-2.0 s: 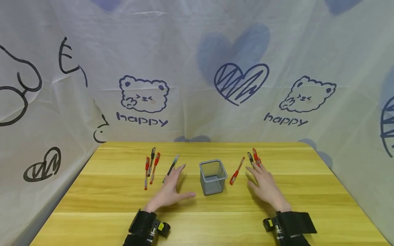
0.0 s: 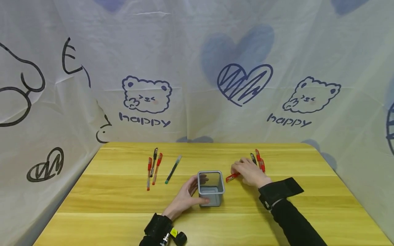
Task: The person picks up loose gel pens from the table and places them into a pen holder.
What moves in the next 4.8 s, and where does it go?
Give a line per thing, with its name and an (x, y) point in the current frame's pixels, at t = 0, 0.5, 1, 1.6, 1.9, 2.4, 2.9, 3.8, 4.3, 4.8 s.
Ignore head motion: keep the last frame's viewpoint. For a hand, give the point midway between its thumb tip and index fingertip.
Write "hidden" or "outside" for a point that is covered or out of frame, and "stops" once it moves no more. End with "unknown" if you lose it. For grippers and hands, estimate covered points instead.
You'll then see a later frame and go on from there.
red gel pen: (237, 175) (234, 165) (235, 161) (238, 152) (229, 156) (218, 178) (206, 181) stops
right hand: (234, 171) (227, 161) (232, 155) (237, 146) (228, 150) (221, 165) (253, 161) (249, 166) (246, 170) (246, 171)

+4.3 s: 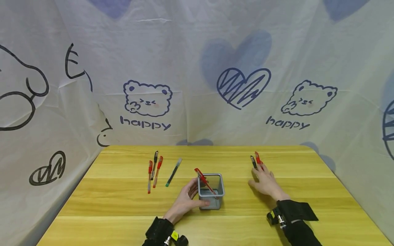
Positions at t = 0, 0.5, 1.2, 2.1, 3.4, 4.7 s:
black gel pen: (254, 164) (255, 165) (253, 170) (251, 174) (244, 171) (225, 156)
right hand: (246, 172) (246, 173) (249, 175) (249, 175) (241, 164) (223, 152)

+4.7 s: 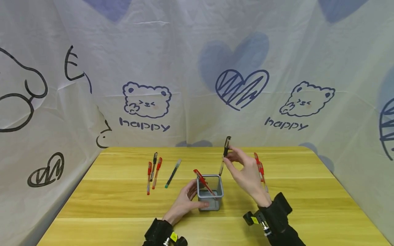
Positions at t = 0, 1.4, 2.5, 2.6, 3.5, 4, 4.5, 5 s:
black gel pen: (224, 156) (204, 187) stops
red gel pen: (257, 161) (257, 161) (257, 161) (257, 161) (256, 165) (257, 168) (254, 175) (254, 187)
right hand: (222, 153) (241, 171) (243, 172) (243, 172) (243, 177) (246, 180) (247, 185) (247, 188)

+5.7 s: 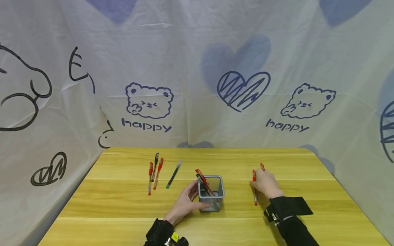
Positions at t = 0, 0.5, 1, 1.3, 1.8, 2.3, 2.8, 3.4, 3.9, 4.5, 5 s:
red gel pen: (255, 187) (255, 187) (254, 186) (254, 186) (251, 181) (247, 168) (237, 160) (219, 161) (212, 172) (209, 185) (209, 185)
right hand: (250, 180) (251, 180) (249, 182) (249, 182) (246, 175) (242, 166) (232, 161) (216, 163) (209, 170) (221, 167) (250, 173)

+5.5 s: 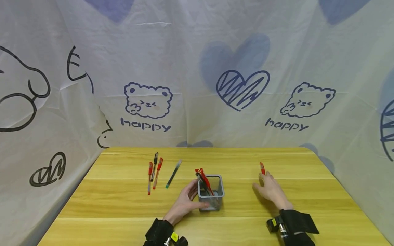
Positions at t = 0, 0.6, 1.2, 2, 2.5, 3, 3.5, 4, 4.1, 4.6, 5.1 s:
red gel pen: (263, 171) (263, 171) (262, 174) (264, 182) (264, 181) (261, 176) (259, 172) (256, 171) (254, 170) (245, 167) (240, 162)
right hand: (252, 176) (252, 177) (254, 182) (261, 181) (259, 177) (257, 172) (254, 168) (250, 164) (249, 163) (242, 161) (237, 156)

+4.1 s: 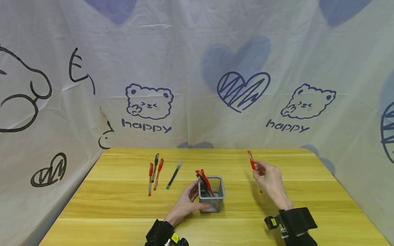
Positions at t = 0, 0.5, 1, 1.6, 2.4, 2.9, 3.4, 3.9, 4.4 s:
red gel pen: (255, 172) (246, 169) (240, 163) (231, 158) (219, 169) (213, 182) stops
right hand: (249, 164) (243, 163) (238, 158) (231, 153) (216, 163) (220, 175) (218, 182) (212, 186) (213, 186)

